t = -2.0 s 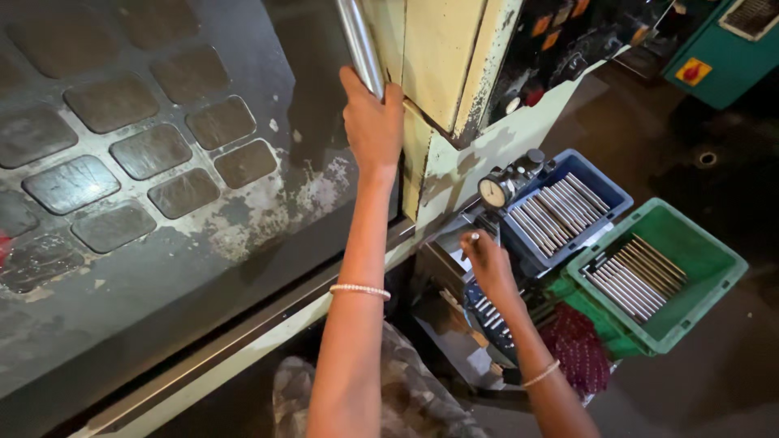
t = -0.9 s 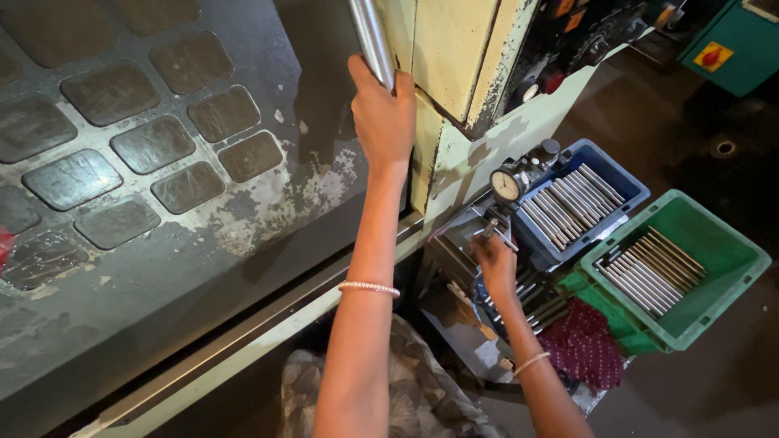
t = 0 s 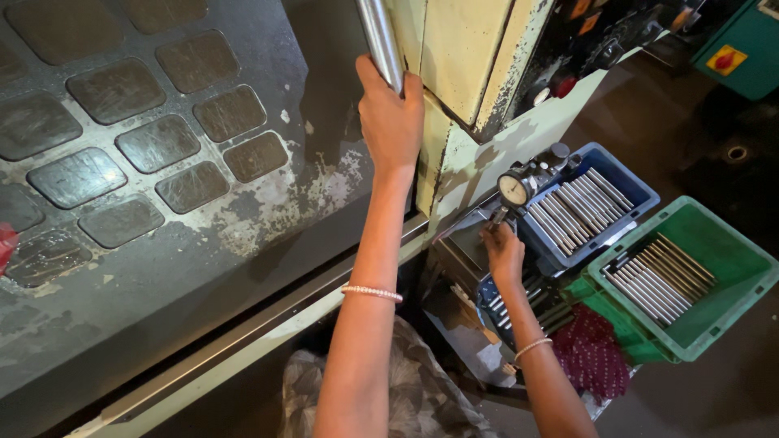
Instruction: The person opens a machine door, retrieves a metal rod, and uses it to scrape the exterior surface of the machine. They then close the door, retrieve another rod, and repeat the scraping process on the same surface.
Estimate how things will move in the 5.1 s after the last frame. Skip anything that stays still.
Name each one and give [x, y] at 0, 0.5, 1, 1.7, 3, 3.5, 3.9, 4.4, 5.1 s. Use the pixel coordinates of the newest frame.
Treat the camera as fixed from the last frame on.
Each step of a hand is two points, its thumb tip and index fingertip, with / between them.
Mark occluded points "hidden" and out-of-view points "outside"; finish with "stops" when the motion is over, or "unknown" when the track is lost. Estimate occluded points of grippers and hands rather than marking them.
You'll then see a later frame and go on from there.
machined steel rod: [498, 218] [489, 240] [493, 220] [494, 214] [496, 221] [379, 340] [355, 328] [327, 361] [367, 354]
light slotted snap gauge: hidden hidden hidden hidden hidden [368, 331] [341, 362] [332, 369] [346, 378]
dark metal snap gauge: hidden hidden hidden hidden hidden hidden [328, 394] [331, 416] [339, 420]
left hand: [409, 75]/[380, 62] [405, 72]/[375, 61] [404, 72]/[373, 58] [402, 72]/[375, 60] [408, 76]/[364, 51] [355, 316]/[370, 307] [311, 349]/[323, 346] [309, 359]/[332, 367] [333, 362]/[350, 370]
right hand: [483, 229]/[488, 226] [475, 250]/[478, 243] [478, 232]/[480, 228] [479, 224]/[484, 220] [497, 224]/[504, 218] [378, 347]/[383, 335] [349, 348]/[347, 354] [346, 363]/[347, 360] [381, 364]/[369, 369]

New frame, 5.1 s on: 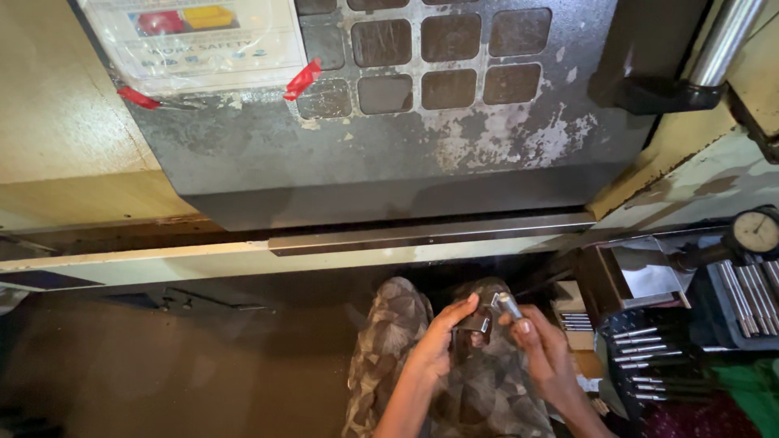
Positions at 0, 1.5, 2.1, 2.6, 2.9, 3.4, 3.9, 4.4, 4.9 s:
machined steel rod: [510, 307] [494, 359] [498, 382] [549, 357] [456, 377] [490, 373] [541, 308] [504, 301] [493, 317]
light slotted snap gauge: [477, 316] [491, 359] [494, 368] [433, 317] [443, 302] [438, 303] [432, 349] [460, 359] [456, 363]
dark metal snap gauge: [458, 346] hidden hidden hidden [439, 340] [440, 349] [496, 323] [483, 314] [491, 324]
left hand: [473, 297]/[482, 312] [488, 340]/[496, 352] [496, 353]/[497, 367] [426, 300]/[434, 309] [427, 303]/[442, 305] [429, 305]/[441, 305] [431, 307]/[444, 330] [467, 305]/[480, 328] [472, 312]/[479, 341]
right hand: [523, 321]/[503, 320] [513, 363]/[511, 384] [491, 401]/[490, 401] [529, 354]/[525, 348] [457, 382]/[448, 344] [469, 375]/[463, 357] [527, 322]/[516, 335] [527, 322]/[520, 309] [513, 344]/[516, 325]

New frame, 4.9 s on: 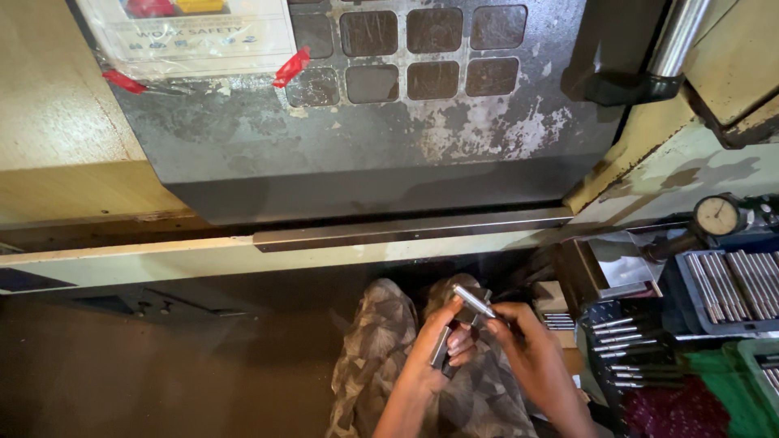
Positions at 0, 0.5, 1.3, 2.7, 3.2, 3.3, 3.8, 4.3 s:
machined steel rod: [475, 302] [483, 316] [492, 302] [686, 269] [675, 261] [674, 263] [741, 268] hidden
light slotted snap gauge: [439, 348] [446, 352] [473, 340] [667, 258] [662, 251] [662, 251] hidden hidden
dark metal snap gauge: [472, 309] [483, 317] [482, 322] [667, 265] hidden hidden hidden hidden
left hand: [454, 298]/[461, 325] [466, 305]/[473, 323] [464, 311]/[475, 327] [499, 326]/[509, 325] [508, 332]/[514, 335] [504, 333]/[510, 334] [551, 334]/[559, 338] [589, 324]/[595, 328]
right hand: [494, 326]/[496, 308] [491, 333]/[482, 321] [484, 320]/[484, 320] [679, 252]/[691, 253] [666, 254]/[682, 251] [666, 256]/[681, 251] [737, 261]/[754, 262] [735, 263]/[744, 261]

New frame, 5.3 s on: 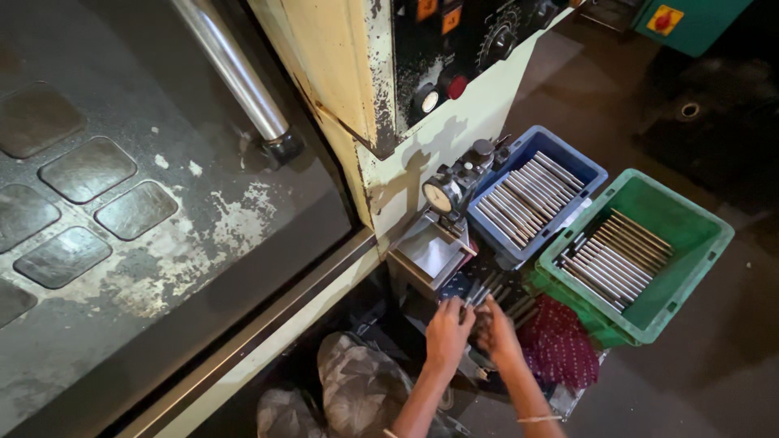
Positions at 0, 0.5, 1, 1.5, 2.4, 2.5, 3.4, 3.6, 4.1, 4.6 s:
plain steel rod: [480, 299] [477, 322] [437, 335] [429, 353] [427, 378] [423, 379] [421, 381] [423, 370] [460, 390] [458, 368]
left hand: [471, 303]/[462, 304] [483, 332]/[475, 322] [429, 349]/[427, 325] [424, 375]/[414, 354] [417, 413]/[410, 391] [412, 406]/[403, 387] [419, 398]/[417, 385] [402, 378]/[409, 377] [397, 392]/[397, 361] [413, 397]/[384, 403]
right hand: [485, 288]/[474, 301] [480, 303]/[471, 308] [474, 329]/[453, 330] [433, 308]/[428, 330] [447, 325]/[423, 357] [448, 334]/[420, 369] [424, 329]/[423, 356] [440, 327]/[432, 355] [429, 352]/[425, 363] [436, 345]/[436, 369]

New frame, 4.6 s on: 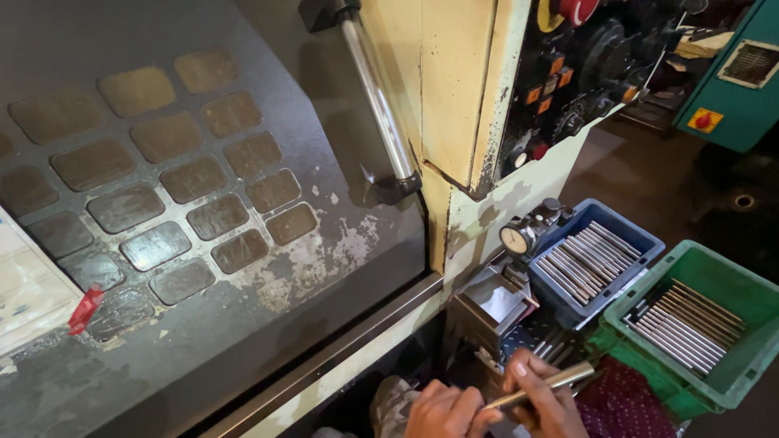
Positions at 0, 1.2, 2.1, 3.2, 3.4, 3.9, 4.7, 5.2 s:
plain steel rod: [540, 387] [379, 271] [296, 200] [296, 203] stops
left hand: [497, 411]/[467, 416] [265, 246]/[252, 235] [234, 221]/[204, 196] [239, 225]/[213, 197] [239, 229]/[217, 198] stops
right hand: [519, 363]/[518, 388] [358, 254]/[355, 233] [285, 193]/[275, 172] [286, 195]/[275, 173] stops

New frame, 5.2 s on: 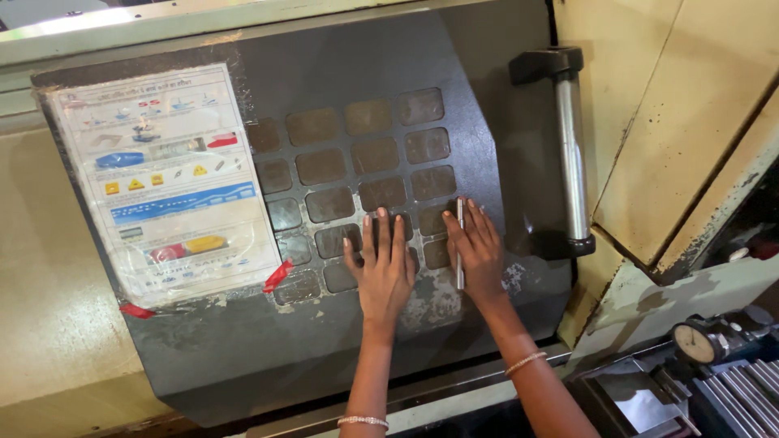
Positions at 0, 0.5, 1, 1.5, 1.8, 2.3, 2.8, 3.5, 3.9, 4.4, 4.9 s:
right hand: [452, 233]/[447, 212] [452, 234]/[448, 213] [451, 235]/[447, 213] [452, 235]/[447, 214] [451, 234]/[447, 214] [451, 236]/[447, 214] [452, 237]/[448, 213] [452, 236]/[447, 215] [450, 238]/[446, 216] [454, 232]/[471, 204] [444, 237]/[444, 212]

